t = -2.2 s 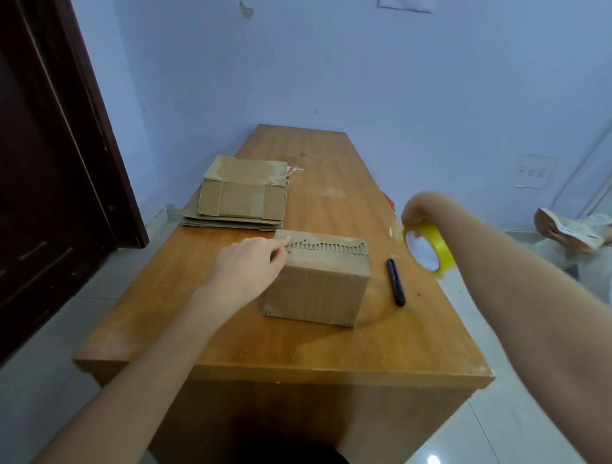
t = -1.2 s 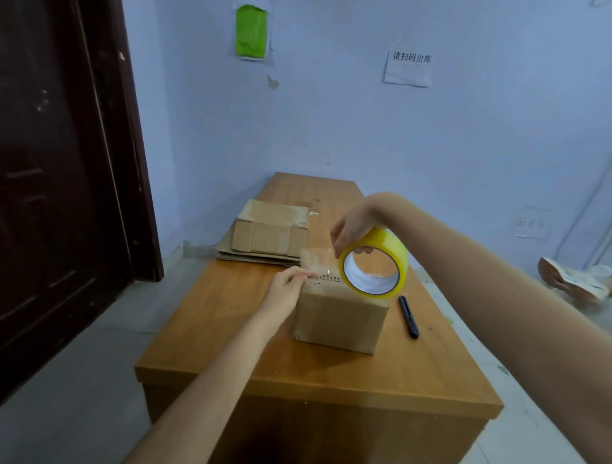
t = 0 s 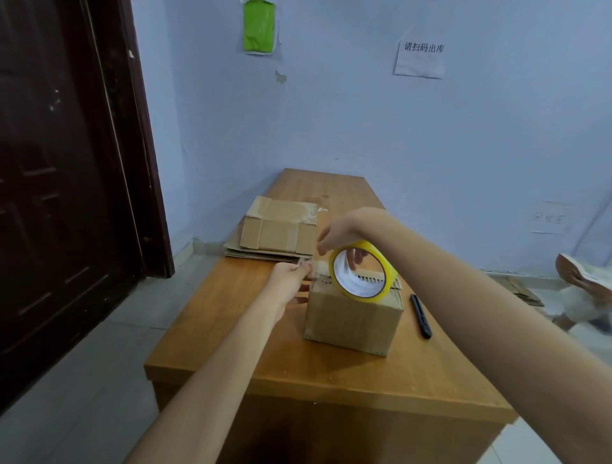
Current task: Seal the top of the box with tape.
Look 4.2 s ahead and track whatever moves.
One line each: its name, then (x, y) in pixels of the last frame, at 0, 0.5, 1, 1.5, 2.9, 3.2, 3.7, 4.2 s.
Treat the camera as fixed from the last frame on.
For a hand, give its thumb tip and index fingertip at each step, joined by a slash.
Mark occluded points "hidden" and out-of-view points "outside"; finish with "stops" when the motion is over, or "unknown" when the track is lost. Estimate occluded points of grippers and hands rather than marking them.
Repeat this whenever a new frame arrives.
small closed cardboard box: (353, 311) (353, 311) (353, 311) (353, 311) (353, 311) (353, 311) (309, 306) (313, 306)
yellow roll of clear tape: (362, 271) (357, 266) (366, 259) (370, 262) (318, 252) stops
left hand: (309, 260)/(318, 270) (309, 263)/(319, 277) (310, 260)/(318, 280) (309, 267)/(315, 281) (259, 278)/(269, 280) (260, 252)/(278, 253) (290, 252)/(290, 249) (307, 279)/(293, 265)
right hand: (319, 247)/(331, 251) (348, 259)/(346, 228) (380, 258)/(378, 241) (389, 263)/(382, 231) (333, 255)/(336, 251) (333, 256)/(336, 253) (332, 258)/(337, 254) (330, 256)/(333, 235)

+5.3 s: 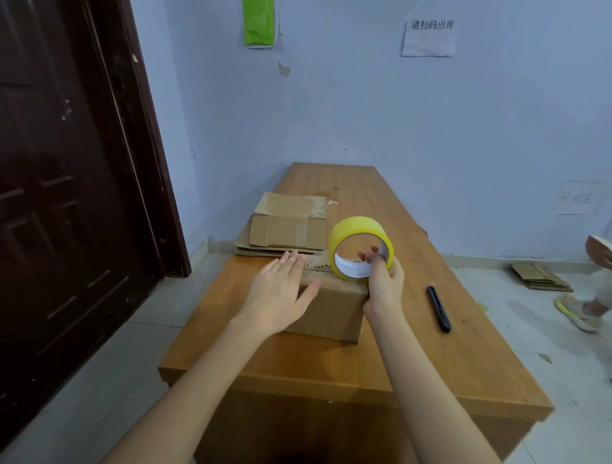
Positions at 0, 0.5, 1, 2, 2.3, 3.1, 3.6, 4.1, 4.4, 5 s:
small closed cardboard box: (323, 299) (325, 299) (324, 300) (322, 299) (320, 300) (316, 298) (309, 296) stops
yellow roll of clear tape: (361, 250) (360, 248) (342, 248) (366, 249) (357, 249) (390, 261) (383, 261) (386, 276) (384, 275) (388, 269)
left hand: (318, 277)/(304, 246) (334, 277)/(317, 242) (332, 278)/(317, 261) (358, 283)/(330, 242) (355, 291)/(326, 258) (355, 292)/(334, 239) (360, 306)/(333, 273) (359, 301)/(340, 264) (367, 285)/(353, 247) (372, 289)/(356, 246)
right hand: (370, 253)/(367, 249) (370, 251)/(365, 248) (349, 254)/(353, 251) (369, 256)/(366, 250) (364, 259)/(360, 255) (378, 274)/(376, 270) (376, 275)/(372, 267) (372, 290)/(371, 281) (371, 290)/(383, 282) (401, 263)/(409, 263)

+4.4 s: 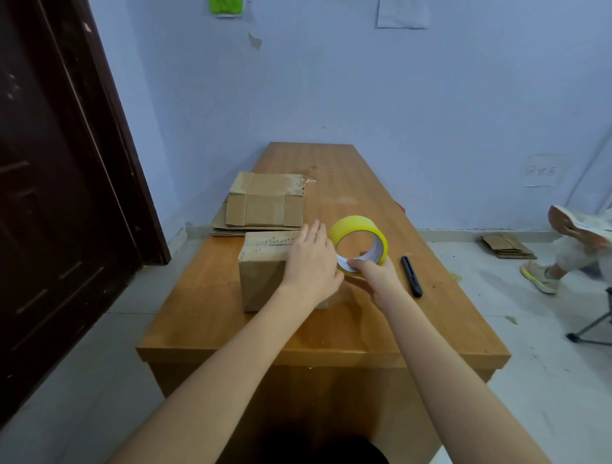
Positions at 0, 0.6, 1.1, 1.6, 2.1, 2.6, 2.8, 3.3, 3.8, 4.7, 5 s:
yellow roll of clear tape: (358, 245) (360, 238) (393, 274) (382, 275) stops
black utility knife: (411, 276) (411, 276) (411, 276) (411, 276) (411, 276) (411, 276) (411, 276) (411, 276) (420, 263) (431, 248) (390, 241)
left hand: (342, 256)/(327, 221) (346, 259)/(330, 219) (347, 261)/(333, 217) (342, 272)/(331, 218) (338, 272)/(330, 219) (333, 277)/(333, 219) (317, 274)/(329, 222) (327, 276)/(329, 223) (331, 284)/(341, 236) (328, 280)/(329, 222) (328, 278)/(330, 224)
right hand: (347, 261)/(358, 253) (375, 233)/(382, 233) (388, 262)/(399, 256) (341, 240)/(340, 221) (334, 254)/(332, 237) (338, 245)/(333, 239) (321, 251)/(330, 239) (321, 241)/(328, 237) (409, 226)/(404, 214) (426, 250)/(426, 260) (398, 243)/(392, 254)

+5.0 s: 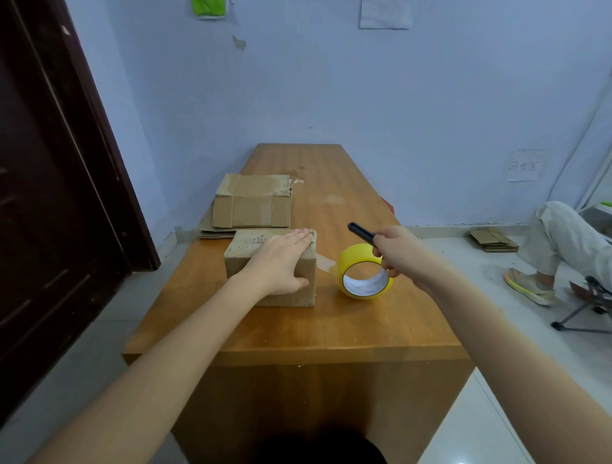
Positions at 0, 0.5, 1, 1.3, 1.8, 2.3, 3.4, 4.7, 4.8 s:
yellow roll of clear tape: (363, 272) (363, 272) (363, 272) (363, 272) (363, 272) (363, 272) (363, 272) (368, 288) (369, 290)
black utility knife: (369, 237) (341, 254) (341, 264) (342, 275) (359, 258) (422, 260) (414, 306) stops
right hand: (381, 239)/(375, 250) (348, 249)/(341, 259) (348, 260)/(347, 282) (346, 269)/(343, 288) (374, 259)/(379, 278) (415, 263)/(421, 259) (356, 222)/(357, 229) (336, 253)/(345, 260) (339, 253)/(347, 258)

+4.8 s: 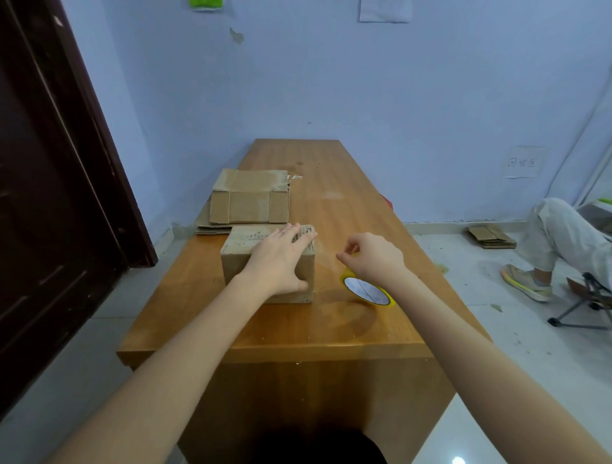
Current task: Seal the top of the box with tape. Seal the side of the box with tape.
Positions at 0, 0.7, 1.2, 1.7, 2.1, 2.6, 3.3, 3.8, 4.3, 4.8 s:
small closed cardboard box: (268, 264) (269, 264) (269, 263) (265, 264) (265, 264) (265, 266) (265, 264) (264, 266) (266, 266) (286, 280)
yellow roll of clear tape: (368, 286) (372, 280) (368, 286) (403, 301) (398, 298) (390, 296) (383, 299) stops
left hand: (312, 280)/(317, 223) (306, 282)/(316, 234) (303, 282)/(311, 238) (303, 284)/(319, 221) (310, 280)/(311, 218) (308, 278)/(301, 234) (272, 261)/(280, 234) (260, 266)/(273, 233) (252, 281)/(255, 237) (292, 301)/(291, 269)
right hand: (338, 249)/(346, 254) (334, 252)/(346, 257) (335, 253)/(345, 256) (371, 258)/(379, 265) (351, 275)/(362, 277) (367, 312)/(354, 290) (303, 243)/(318, 226) (291, 241)/(292, 224) (284, 243)/(282, 245) (332, 243)/(330, 228)

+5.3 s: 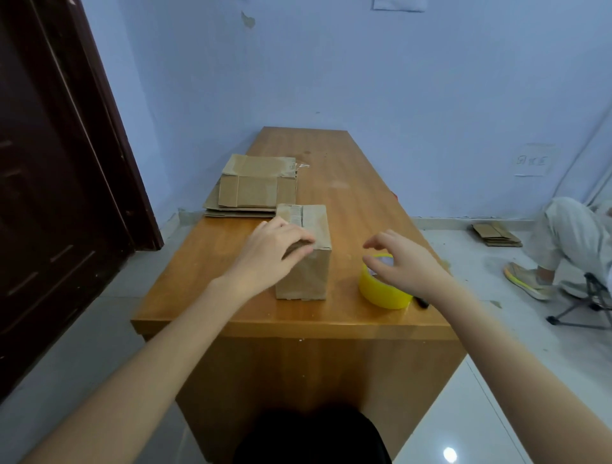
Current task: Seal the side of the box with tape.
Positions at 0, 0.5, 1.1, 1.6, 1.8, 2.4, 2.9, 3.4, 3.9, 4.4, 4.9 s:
yellow roll of clear tape: (386, 281) (386, 281) (386, 281) (386, 281) (386, 281) (398, 275) (403, 229) (369, 195) (339, 200) (331, 207) (343, 216)
left hand: (314, 246)/(318, 233) (308, 256)/(314, 238) (299, 260)/(312, 237) (306, 277)/(313, 237) (319, 252)/(313, 238) (344, 249)/(346, 209) (357, 208)/(362, 188) (309, 181)/(313, 193) (295, 189)/(302, 200) (285, 189)/(297, 209) (255, 184)/(252, 209)
right hand: (362, 252)/(362, 244) (305, 248)/(307, 233) (308, 262)/(312, 244) (348, 270)/(352, 230) (371, 299)/(387, 247) (382, 288)/(396, 245) (403, 256)/(394, 188) (380, 188)/(375, 182) (355, 189)/(352, 182) (352, 191)/(355, 198) (349, 187)/(379, 210)

